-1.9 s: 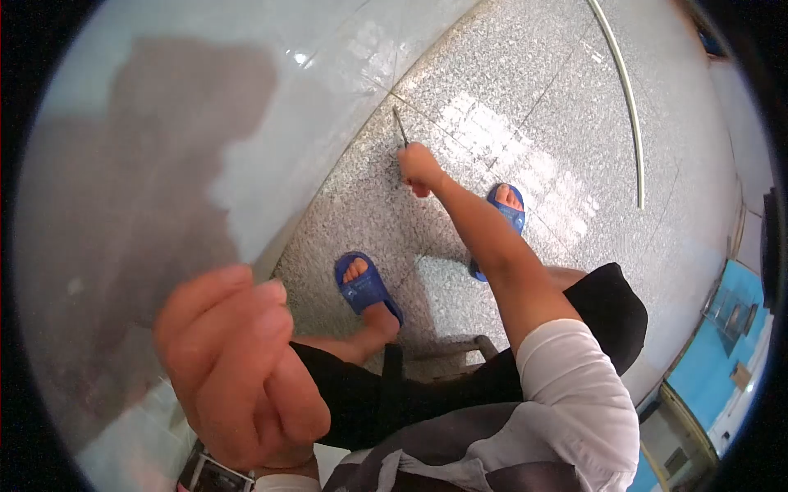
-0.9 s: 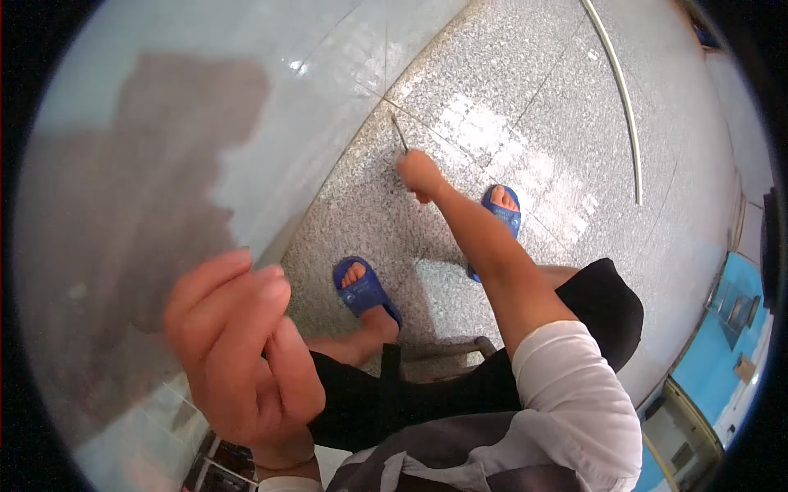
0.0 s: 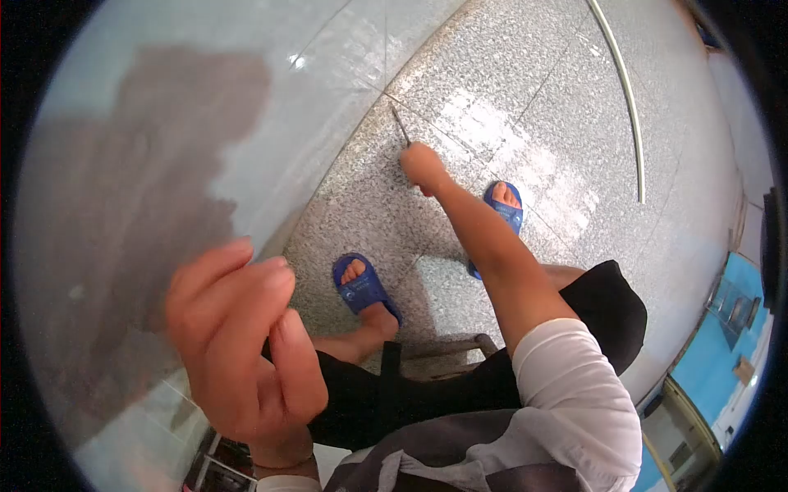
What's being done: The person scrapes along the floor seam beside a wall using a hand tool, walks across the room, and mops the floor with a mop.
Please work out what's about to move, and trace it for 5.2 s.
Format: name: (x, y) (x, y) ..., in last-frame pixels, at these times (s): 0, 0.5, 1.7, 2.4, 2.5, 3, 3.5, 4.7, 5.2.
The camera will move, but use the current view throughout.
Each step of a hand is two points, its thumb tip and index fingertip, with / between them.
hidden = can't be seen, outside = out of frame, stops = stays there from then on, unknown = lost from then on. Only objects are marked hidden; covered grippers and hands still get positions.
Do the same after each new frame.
red-handled screwdriver: (409, 144) (408, 148) (440, 138) (465, 146) (444, 135) (446, 135) (443, 133) (546, 188) (487, 165)
left hand: (268, 321)/(275, 276) (264, 304)/(264, 263) (353, 299)/(359, 255) (366, 260)/(370, 222) (376, 256)/(384, 215) (353, 261)/(356, 217) (349, 271)/(347, 228) (357, 277)/(361, 229) (346, 262)/(353, 217)
right hand: (405, 167)/(413, 171) (406, 174)/(413, 174) (445, 148)/(450, 152) (472, 154)/(473, 154) (451, 145)/(451, 145) (452, 144)/(455, 145) (452, 141)/(455, 144) (554, 196)/(555, 194) (497, 177)/(499, 178)

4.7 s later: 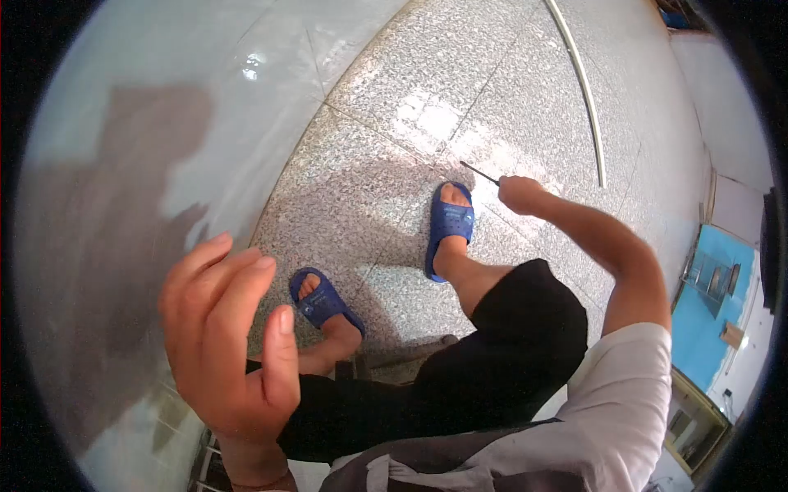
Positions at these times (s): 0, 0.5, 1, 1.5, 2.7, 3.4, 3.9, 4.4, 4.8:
red-handled screwdriver: (497, 183) (434, 166) (495, 218) (505, 224) (339, 176) (333, 177) (338, 169) (331, 186) (318, 196)
left hand: (266, 312)/(261, 265) (256, 296)/(256, 252) (307, 294)/(300, 250) (298, 288)/(302, 240) (142, 348)/(123, 314) (152, 382)/(132, 355) (151, 394)/(133, 369) stops
right hand: (506, 191)/(508, 189) (445, 178)/(448, 178) (500, 225)/(502, 224) (508, 232)/(512, 231) (342, 188)/(350, 186) (338, 198)/(343, 197) (342, 199)/(344, 203) (329, 196)/(337, 210) (318, 221)/(328, 222)

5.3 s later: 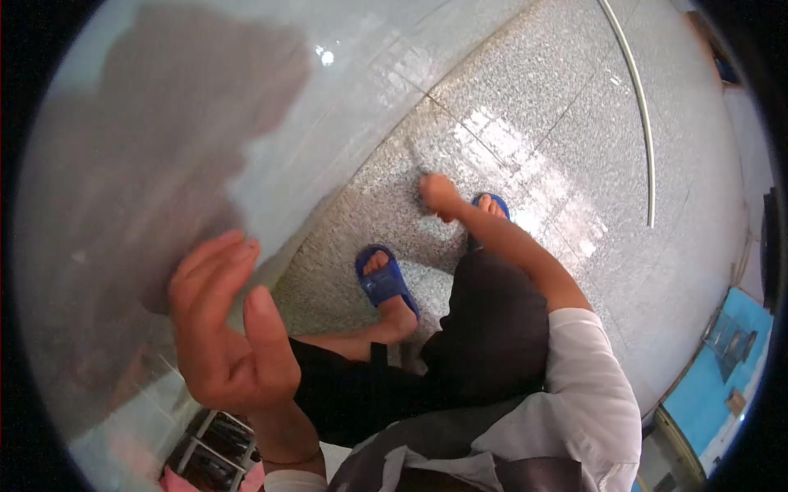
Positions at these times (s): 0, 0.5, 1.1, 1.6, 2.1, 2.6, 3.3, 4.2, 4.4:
red-handled screwdriver: (424, 175) (409, 192) (443, 166) hidden hidden hidden hidden (465, 386) (456, 403)
small low stool: (406, 355) (406, 355) (406, 355) (416, 361) (427, 367) (438, 373) (430, 377) (414, 391) (403, 401)
left hand: (255, 287)/(245, 254) (271, 285)/(264, 247) (267, 276)/(270, 239) (250, 372)/(252, 368) (391, 326)/(389, 325) (399, 317)/(399, 314) (367, 350)/(369, 350) stops
right hand: (419, 199)/(425, 200) (412, 212)/(415, 213) (434, 184)/(442, 191) (499, 287)/(501, 283) (468, 274)/(471, 270) (468, 308)/(471, 306) (461, 304)/(463, 300) (440, 347)/(439, 342) (447, 354)/(443, 349)

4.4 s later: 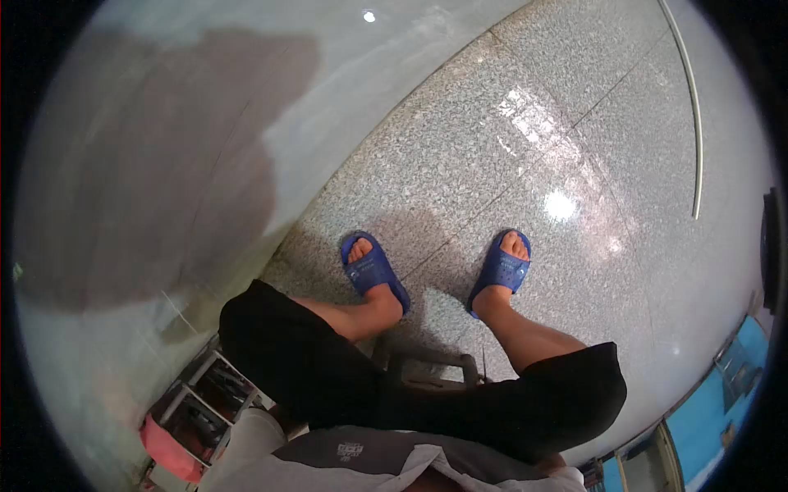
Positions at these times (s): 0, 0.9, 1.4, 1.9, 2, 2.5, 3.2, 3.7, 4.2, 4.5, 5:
red-handled screwdriver: (485, 376) (478, 149) (369, 204) (370, 201) (392, 176) (371, 199) (400, 170) (349, 223) (382, 176) (428, 150) (373, 196)
small low stool: (426, 368) (339, 402) stops
left hand: (390, 304)/(389, 304) (405, 458)/(403, 456) (410, 436)/(424, 418) (405, 461)/(422, 436) (404, 458)/(419, 433) (410, 461)/(427, 437) (403, 454)/(422, 424) (407, 457)/(432, 429) (400, 455)/(422, 425) (408, 454)/(432, 426) (411, 442)/(432, 418)
right hand: (482, 319)/(479, 313) (482, 176)/(479, 151) (393, 210)/(380, 192) (392, 206)/(384, 189) (408, 187)/(403, 171) (386, 206)/(387, 195) (403, 182)/(410, 176) (362, 229)/(367, 219) (385, 186)/(393, 182) (424, 161)/(433, 156) (386, 200)/(392, 196)

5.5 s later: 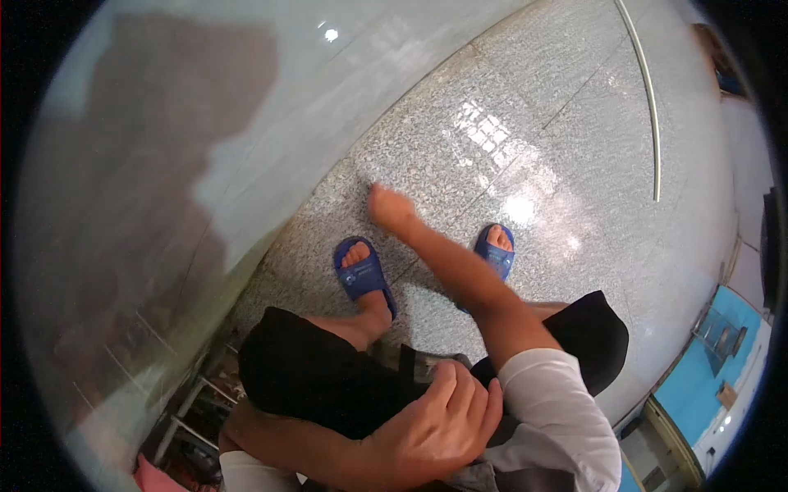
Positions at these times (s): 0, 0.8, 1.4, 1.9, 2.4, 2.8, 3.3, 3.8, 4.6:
red-handled screwdriver: (371, 188) (356, 206) (346, 225) (304, 260) (337, 221) (367, 191) (328, 255) (346, 279) (301, 276)
left hand: (481, 417)/(498, 382) (480, 404)/(493, 371) (460, 413)/(473, 381) (452, 415)/(462, 380) (442, 428)/(456, 394) (452, 424)/(464, 392) (287, 415)/(302, 400) (351, 284)/(351, 279) (311, 277)/(319, 283)
right hand: (372, 192)/(381, 193) (371, 209)/(376, 206) (364, 223)/(370, 219) (319, 264)/(323, 263) (344, 234)/(351, 229) (364, 211)/(369, 207) (329, 276)/(334, 271) (365, 302)/(357, 292) (513, 339)/(505, 311)

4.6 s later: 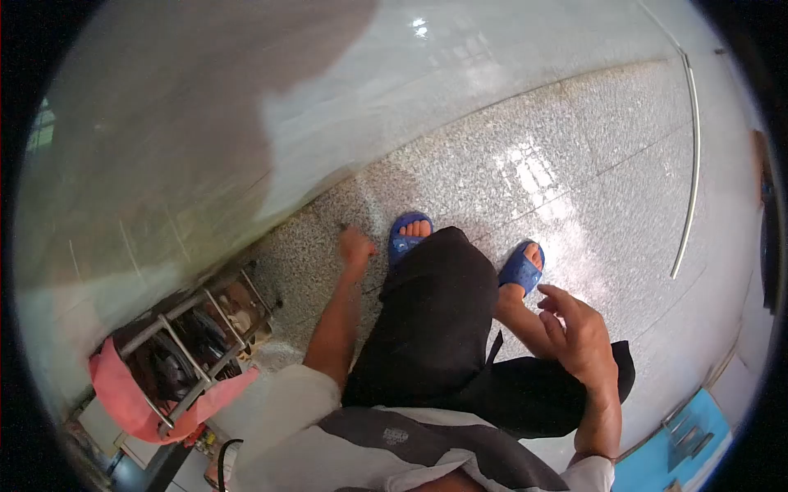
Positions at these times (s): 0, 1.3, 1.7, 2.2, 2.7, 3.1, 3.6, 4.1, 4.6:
red-handled screwdriver: (345, 228) (350, 237) (309, 250) (329, 245) (323, 246) (287, 275) (290, 277) (326, 254) (378, 243)
left hand: (354, 231)/(359, 240) (358, 253)/(353, 256) (323, 255)/(325, 261) (342, 255)/(344, 259) (338, 254)/(338, 257) (314, 264)/(320, 269) (317, 274)/(315, 279) (332, 258)/(338, 264) (374, 251)/(374, 256)
right hand: (549, 317)/(549, 289) (531, 313)/(526, 289) (533, 311)/(529, 288) (529, 315)/(523, 292) (530, 318)/(525, 294) (537, 313)/(533, 293) (562, 323)/(560, 306) (648, 367)/(653, 354) (637, 373)/(630, 363)

